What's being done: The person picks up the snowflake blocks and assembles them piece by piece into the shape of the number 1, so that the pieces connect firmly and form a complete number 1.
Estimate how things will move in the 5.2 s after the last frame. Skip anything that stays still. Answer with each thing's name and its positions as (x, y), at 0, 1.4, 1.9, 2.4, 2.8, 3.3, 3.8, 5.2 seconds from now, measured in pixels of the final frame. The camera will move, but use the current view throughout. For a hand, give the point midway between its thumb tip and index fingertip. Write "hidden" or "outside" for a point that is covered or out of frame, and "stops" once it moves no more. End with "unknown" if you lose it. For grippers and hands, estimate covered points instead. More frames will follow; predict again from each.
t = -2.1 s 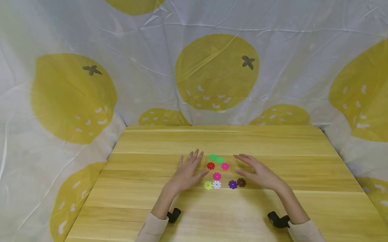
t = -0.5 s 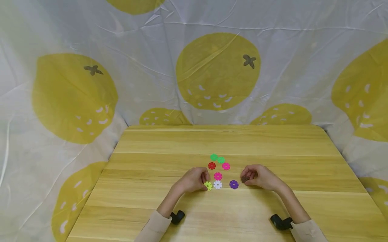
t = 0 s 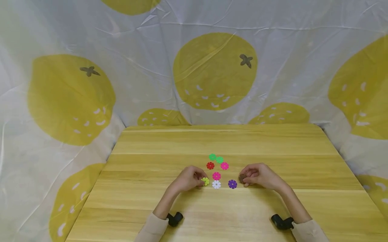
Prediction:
yellow snowflake block: (206, 182) (212, 171) (214, 169) (215, 170) (214, 170) (214, 170) (214, 171) (204, 172)
brown snowflake block: (242, 179) (219, 171) (218, 169) (219, 171) (219, 170) (218, 171) (218, 171) (209, 174)
left hand: (202, 183) (207, 171) (208, 170) (208, 171) (207, 171) (208, 171) (209, 172) (207, 175)
right hand: (239, 179) (217, 169) (217, 169) (217, 170) (216, 169) (215, 169) (216, 170) (230, 183)

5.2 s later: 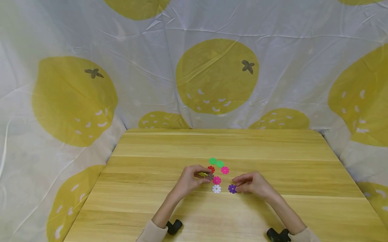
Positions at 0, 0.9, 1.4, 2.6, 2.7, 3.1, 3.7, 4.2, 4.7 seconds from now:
yellow snowflake block: (205, 175) (205, 177) (204, 176) (207, 177) (207, 177) (207, 178) (208, 180) (203, 179) (197, 177)
purple snowflake block: (232, 189) (235, 189) (231, 182) (222, 179) (221, 179) (220, 180) (220, 182) (217, 180) (210, 178)
right hand: (231, 187) (233, 189) (229, 183) (220, 179) (220, 179) (218, 180) (218, 180) (215, 179) (218, 180)

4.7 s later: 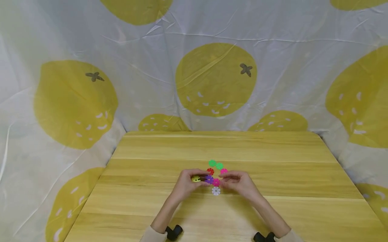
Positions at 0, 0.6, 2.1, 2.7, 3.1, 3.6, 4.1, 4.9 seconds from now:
white snowflake block: (216, 191) (216, 191) (220, 187) (218, 181) (217, 181) (216, 181) (216, 179) (213, 180)
right hand: (217, 182) (214, 190) (216, 187) (215, 181) (214, 181) (214, 181) (213, 179) (211, 179)

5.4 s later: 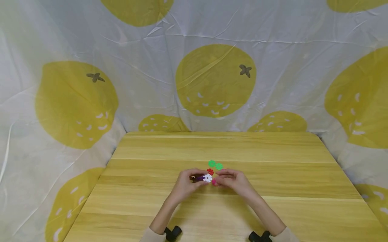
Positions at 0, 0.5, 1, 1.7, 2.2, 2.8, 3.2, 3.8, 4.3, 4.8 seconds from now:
right hand: (213, 177) (214, 182) (212, 184) (214, 186) (214, 180) (212, 180) stops

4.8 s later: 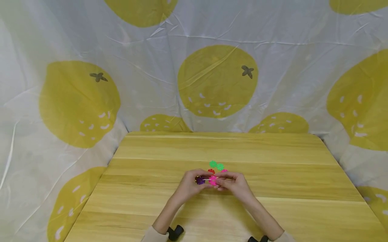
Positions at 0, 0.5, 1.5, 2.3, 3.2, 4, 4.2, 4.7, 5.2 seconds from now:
pink snowflake block: (224, 171) (224, 171) (224, 171) (225, 173) (227, 173) (229, 177) (227, 177) (224, 179) (220, 180)
right hand: (212, 180) (212, 179) (226, 171) (222, 174) (223, 174) (226, 177) (224, 177) (222, 178) (217, 180)

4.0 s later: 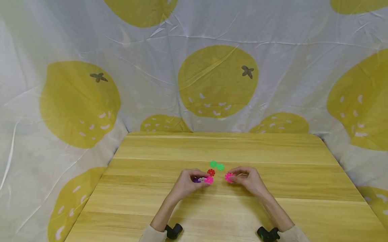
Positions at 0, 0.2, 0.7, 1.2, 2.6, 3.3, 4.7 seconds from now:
white snowflake block: (202, 179) (203, 180) (205, 180) (205, 180) (205, 181) (203, 180) (190, 177)
pink snowflake block: (209, 179) (210, 180) (211, 181) (212, 181) (211, 182) (210, 182) (196, 176)
pink snowflake block: (229, 177) (227, 178) (224, 179) (220, 181) (216, 182) (215, 181) (202, 176)
left hand: (206, 182) (207, 182) (209, 182) (209, 183) (209, 183) (206, 183) (199, 177)
right hand: (226, 177) (224, 177) (222, 178) (218, 180) (214, 181) (213, 179) (211, 172)

